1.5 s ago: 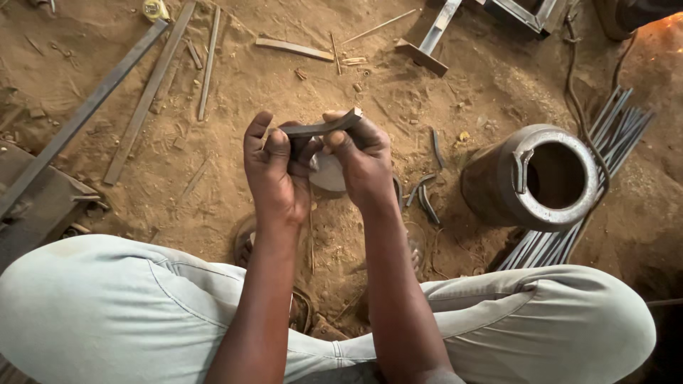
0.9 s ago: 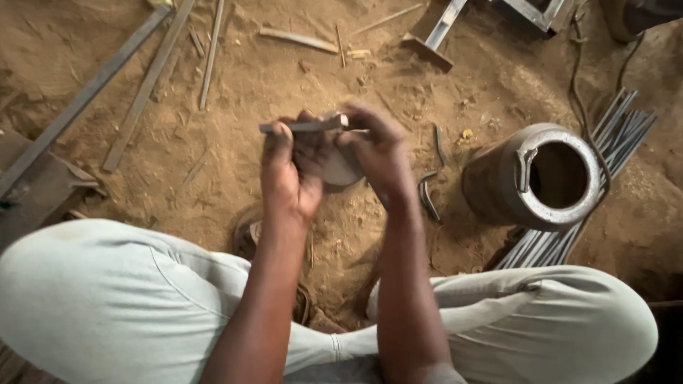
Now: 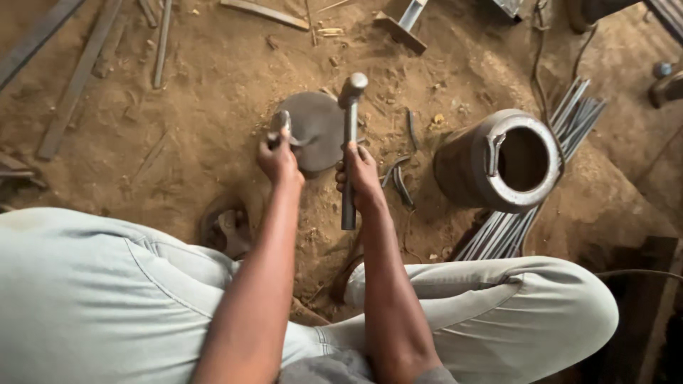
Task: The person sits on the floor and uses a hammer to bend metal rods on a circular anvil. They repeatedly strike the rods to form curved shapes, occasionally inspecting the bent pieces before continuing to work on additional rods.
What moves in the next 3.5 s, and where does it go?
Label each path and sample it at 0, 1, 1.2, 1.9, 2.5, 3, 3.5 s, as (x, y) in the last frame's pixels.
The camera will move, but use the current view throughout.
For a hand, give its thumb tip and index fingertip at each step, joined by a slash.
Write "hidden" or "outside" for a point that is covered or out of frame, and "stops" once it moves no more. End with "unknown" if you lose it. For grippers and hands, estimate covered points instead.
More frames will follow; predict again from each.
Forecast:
short curved square metal rod: (297, 142) (324, 149) (322, 148) (320, 151) (310, 142) (306, 141) (304, 137)
metal-handled hammer: (350, 139) (369, 156) (368, 159) (352, 162) (335, 170) stops
left hand: (283, 127)/(281, 136) (322, 160)/(315, 157) (319, 155)/(313, 157) (322, 155)/(316, 156) (303, 153)/(300, 152) (298, 154)/(298, 150) (299, 152)/(295, 144)
right hand: (351, 140)/(345, 149) (364, 161)/(361, 171) (362, 164)/(360, 174) (347, 161)/(346, 174) (333, 165)/(329, 177) stops

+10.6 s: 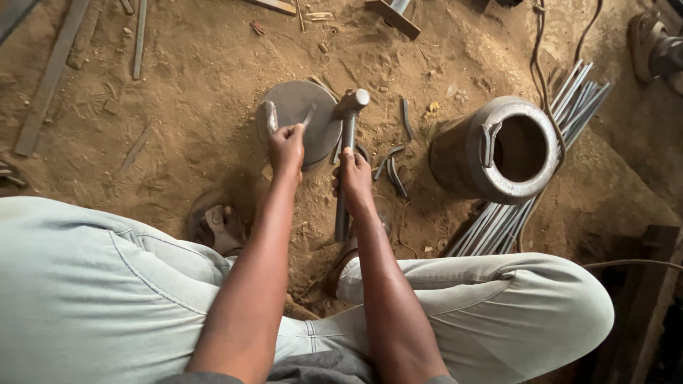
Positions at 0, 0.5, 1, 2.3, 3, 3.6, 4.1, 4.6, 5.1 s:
short curved square metal rod: (306, 119) (277, 118) (277, 119) (277, 117) (276, 116) (277, 117) (281, 116) (286, 116) (285, 119)
metal-handled hammer: (347, 155) (345, 153) (343, 155) (345, 154) (315, 158) stops
left hand: (301, 128)/(304, 133) (267, 107)/(264, 106) (265, 113)/(261, 106) (268, 105)/(268, 112) (268, 101)/(270, 107) (272, 103)/(271, 113) (276, 110)/(270, 106) (270, 116)/(263, 115) (269, 119)/(259, 122)
right hand: (349, 149)/(340, 157) (346, 147)/(339, 159) (345, 148)/(337, 159) (344, 148)/(338, 160) (314, 157)/(312, 164) (308, 158)/(308, 163) (310, 158)/(311, 153) (311, 154)/(311, 149) (313, 154)/(316, 146)

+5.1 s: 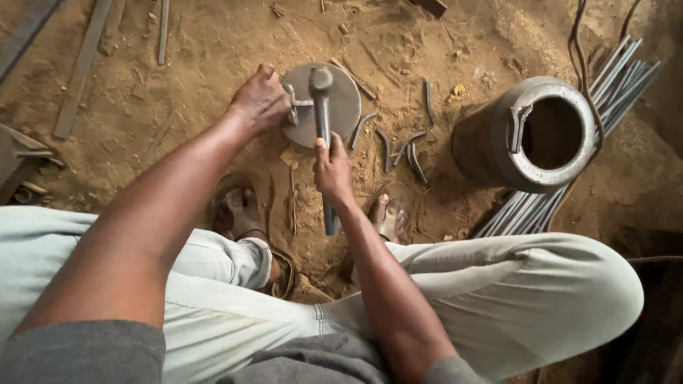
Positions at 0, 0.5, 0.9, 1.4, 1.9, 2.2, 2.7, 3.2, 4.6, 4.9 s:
short curved square metal rod: (296, 102) (305, 104) (304, 107) (301, 110) (295, 93) (297, 97) (299, 98) (307, 94) (334, 111) (328, 110)
metal-handled hammer: (323, 141) (372, 117) (377, 109) (379, 117) (346, 132) (344, 141) (344, 140) (344, 139) (350, 131) (364, 114)
left hand: (279, 103)/(270, 106) (288, 101)/(280, 105) (290, 99)/(278, 105) (287, 105)/(278, 105) (280, 97)/(275, 103) (288, 102)/(282, 103) (288, 105)/(282, 106) (296, 107)/(287, 103) (321, 122)/(318, 120) (318, 125)/(316, 124)
right hand: (321, 139)/(325, 130) (356, 123)/(350, 121) (369, 121)/(360, 120) (374, 115)/(362, 122) (343, 131)/(340, 148) (338, 132)/(337, 149) (338, 133)/(337, 149) (344, 131)/(334, 146) (345, 129)/(344, 140) (362, 117)/(358, 128)

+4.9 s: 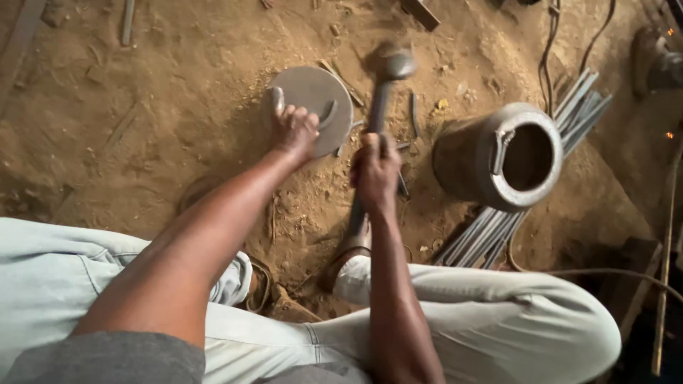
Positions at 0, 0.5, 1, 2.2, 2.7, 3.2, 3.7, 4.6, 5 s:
short curved square metal rod: (327, 117) (330, 115) (331, 123) (331, 102) (323, 106) (296, 100) (296, 95) (297, 98) (302, 99)
metal-handled hammer: (375, 133) (379, 134) (365, 149) (372, 135) (359, 158) stops
left hand: (315, 132)/(313, 130) (316, 132)/(319, 131) (321, 133)/(318, 130) (320, 113)/(321, 127) (314, 111)/(308, 111) (291, 102)/(296, 111) (285, 106)/(282, 115) (283, 104)/(277, 106) (304, 108)/(289, 78)
right hand: (374, 137)/(366, 146) (378, 141)/(366, 151) (366, 141)/(355, 155) (374, 144)/(364, 157) (361, 151)/(348, 167) stops

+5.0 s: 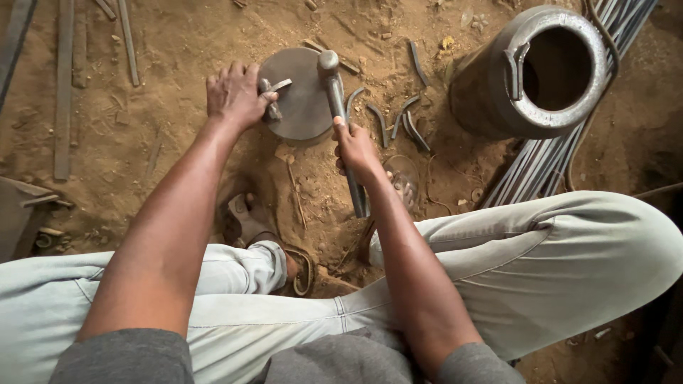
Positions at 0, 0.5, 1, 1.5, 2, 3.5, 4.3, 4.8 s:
short curved square metal rod: (274, 87) (285, 67) (292, 72) (290, 74) (293, 79) (287, 78) (288, 78) (277, 79)
metal-handled hammer: (340, 124) (340, 126) (342, 124) (352, 93) (339, 103) (329, 128) (335, 127) (336, 133)
left hand: (278, 95)/(256, 71) (282, 69)/(268, 64) (297, 77)/(288, 73) (286, 80)/(286, 77) (290, 85)/(289, 77) (293, 84)/(288, 76) (293, 82)/(285, 75) (282, 81)/(270, 70)
right hand: (337, 118)/(336, 140) (336, 119)/(336, 139) (339, 116)/(332, 133) (346, 101)/(338, 103) (336, 109)/(328, 116) (328, 128)/(323, 143) (331, 123)/(330, 139) (329, 129)/(336, 144)

